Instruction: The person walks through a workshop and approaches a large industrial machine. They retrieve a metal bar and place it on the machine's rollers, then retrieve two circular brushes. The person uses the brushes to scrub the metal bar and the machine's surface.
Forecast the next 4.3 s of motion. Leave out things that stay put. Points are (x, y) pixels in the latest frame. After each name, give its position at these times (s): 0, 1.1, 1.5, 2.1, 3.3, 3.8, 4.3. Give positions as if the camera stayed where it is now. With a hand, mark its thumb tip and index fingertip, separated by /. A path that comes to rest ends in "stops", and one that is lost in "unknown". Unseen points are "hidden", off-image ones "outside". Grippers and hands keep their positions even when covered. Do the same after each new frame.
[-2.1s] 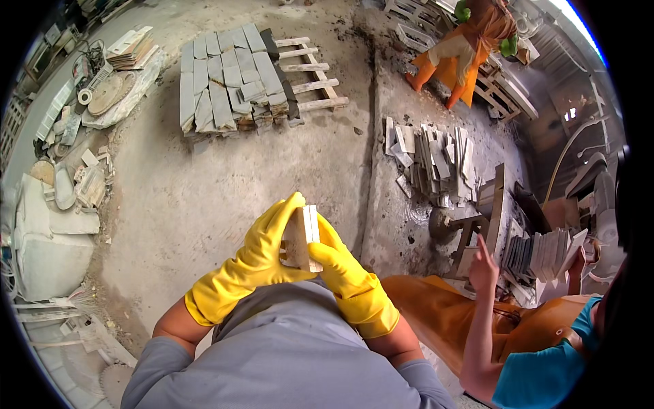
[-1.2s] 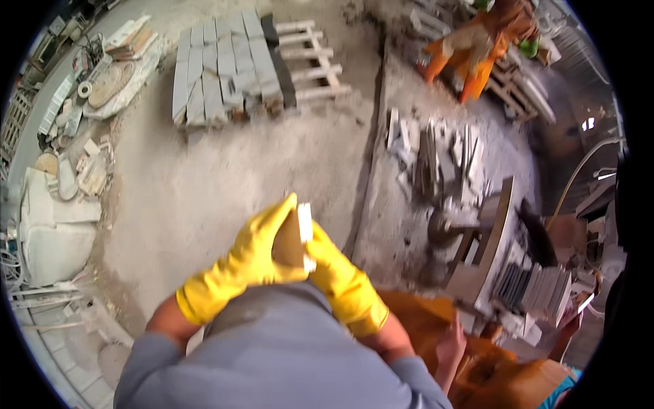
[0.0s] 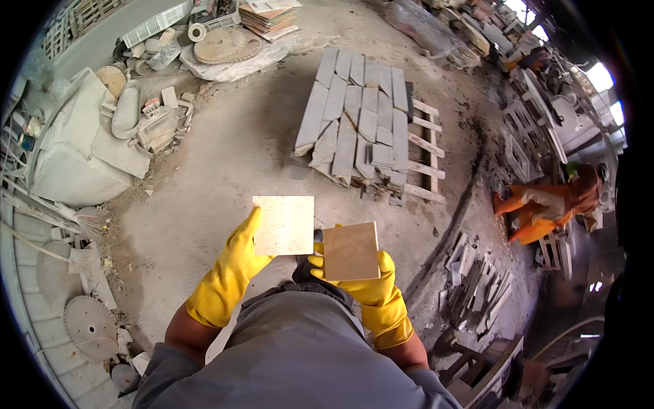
pair of small beige stone tiles: (307, 237) (232, 49) (265, 28) outside outside outside outside
left hand: (282, 238)/(277, 208) (213, 52)/(221, 56) (257, 27)/(261, 35) outside outside outside outside
right hand: (385, 251)/(332, 229) (255, 35)/(240, 43) (268, 27)/(274, 24) outside/(303, 4) outside outside outside

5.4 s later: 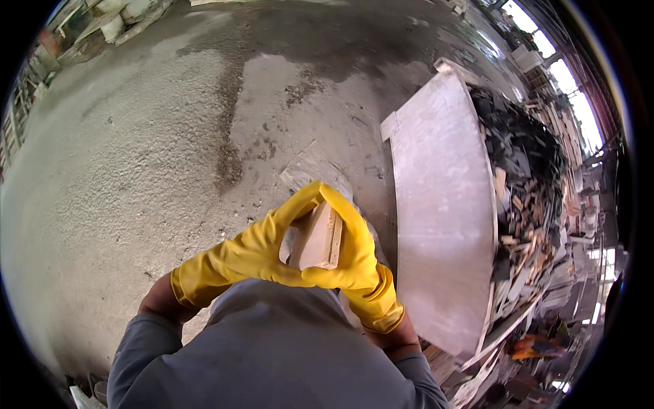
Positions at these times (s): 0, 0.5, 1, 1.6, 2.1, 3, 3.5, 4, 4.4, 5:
pair of small beige stone tiles: (319, 237) (301, 46) outside outside outside outside outside hidden hidden hidden
left hand: (314, 283)/(327, 188) (314, 57)/(299, 44) outside outside outside outside outside outside outside outside
right hand: (304, 272)/(324, 194) (301, 59)/(295, 42) outside outside outside outside outside outside outside outside

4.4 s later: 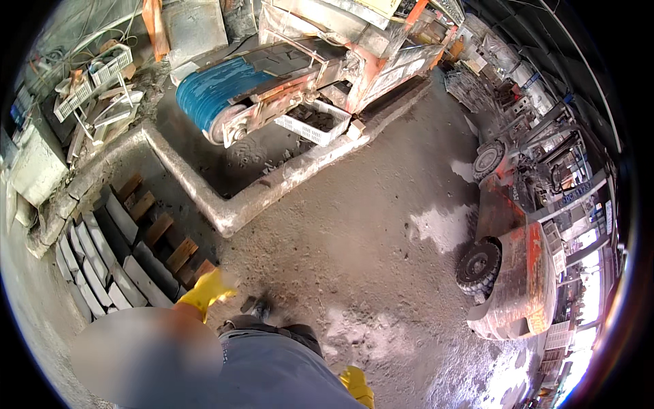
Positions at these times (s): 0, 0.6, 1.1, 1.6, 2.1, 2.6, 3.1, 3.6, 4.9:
pair of small beige stone tiles: hidden hidden (309, 183) (365, 105) (361, 123) (353, 124) (357, 123) hidden hidden
left hand: (236, 293)/(228, 284) (272, 235)/(263, 234) (308, 191)/(305, 194) (369, 112)/(355, 106) (364, 135)/(346, 126) (353, 137)/(342, 125) (366, 127)/(348, 128) (396, 109)/(385, 112) (420, 88)/(415, 88)
right hand: (350, 365)/(347, 363) (381, 263)/(380, 265) (405, 193)/(403, 197) (413, 162)/(412, 161) (434, 169)/(433, 173) (435, 176)/(434, 182) (423, 167)/(422, 173) (444, 144)/(443, 147) (453, 110)/(454, 111)

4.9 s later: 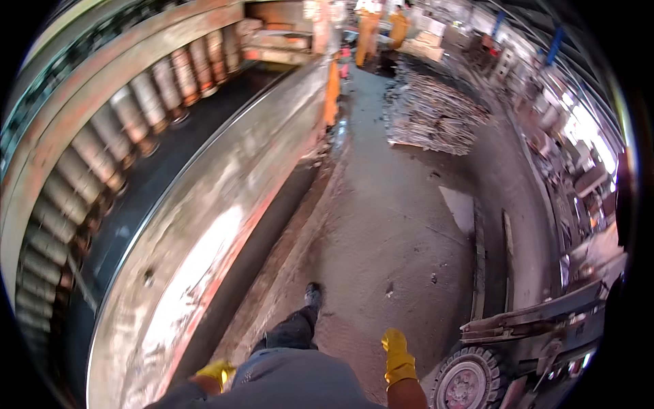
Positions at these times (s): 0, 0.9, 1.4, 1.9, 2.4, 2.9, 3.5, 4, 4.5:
left hand: (234, 355)/(227, 352) (338, 184)/(330, 186) (338, 183)/(331, 186) (363, 122)/(353, 127) (379, 141)/(372, 153) (394, 181)/(389, 196) (374, 245)/(371, 258) (390, 292)/(389, 297) (327, 401)/(337, 403)
right hand: (377, 337)/(381, 335) (417, 242)/(416, 246) (421, 167)/(422, 169) (415, 159)/(417, 163) (384, 126)/(383, 128) (355, 138)/(344, 137) (241, 116)/(233, 102) (147, 250)/(127, 234) (116, 278)/(106, 258)

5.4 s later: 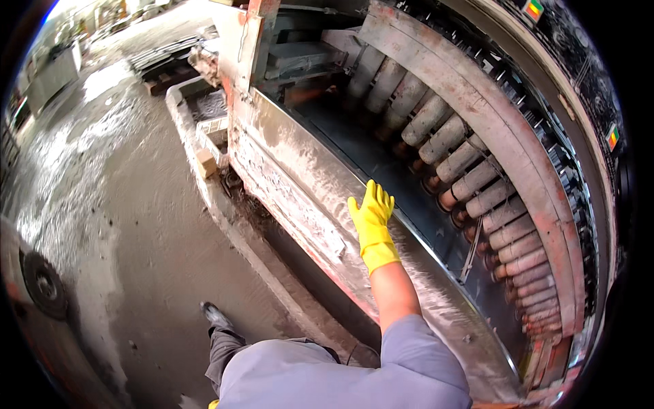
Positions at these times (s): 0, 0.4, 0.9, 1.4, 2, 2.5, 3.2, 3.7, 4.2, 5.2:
left hand: (216, 387)/(212, 389) (133, 295)/(132, 298) (125, 236)/(125, 238) (120, 197)/(119, 204) (106, 158)/(105, 166) (116, 132)/(115, 139) (153, 88)/(152, 93) (218, 60)/(225, 53) (228, 73)/(237, 65) (140, 100)/(136, 103)
right hand: (354, 199)/(374, 180) (318, 167)/(345, 152) (321, 158)/(339, 157) (323, 165)/(344, 159) (182, 136)/(195, 136) (193, 137)/(206, 143) (239, 67)/(246, 71) (233, 64)/(239, 69) (238, 69)/(245, 75) (237, 68)/(243, 72)

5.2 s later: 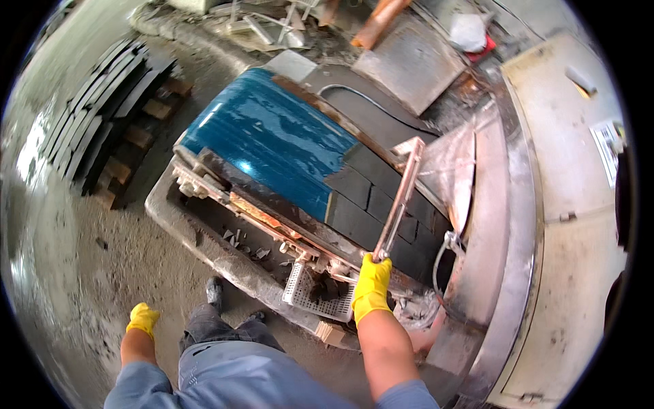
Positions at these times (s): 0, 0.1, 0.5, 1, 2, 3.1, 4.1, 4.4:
long metal splash guard panel: (449, 361) (449, 361) (449, 361) (449, 361) (449, 361) (479, 357) (470, 352) (469, 356)
left hand: (160, 312)/(150, 309) (165, 310)/(153, 305) (231, 314)/(222, 294) (193, 319)/(182, 310) (328, 365)/(332, 349) (467, 353)/(466, 345) (466, 360)/(469, 346) (465, 365)/(469, 351)
right hand: (369, 255)/(379, 258) (368, 254)/(379, 258) (364, 244)/(372, 248) (311, 354)/(316, 347) outside (403, 401)/(402, 399) (494, 345)/(495, 342) (492, 350)/(492, 348)

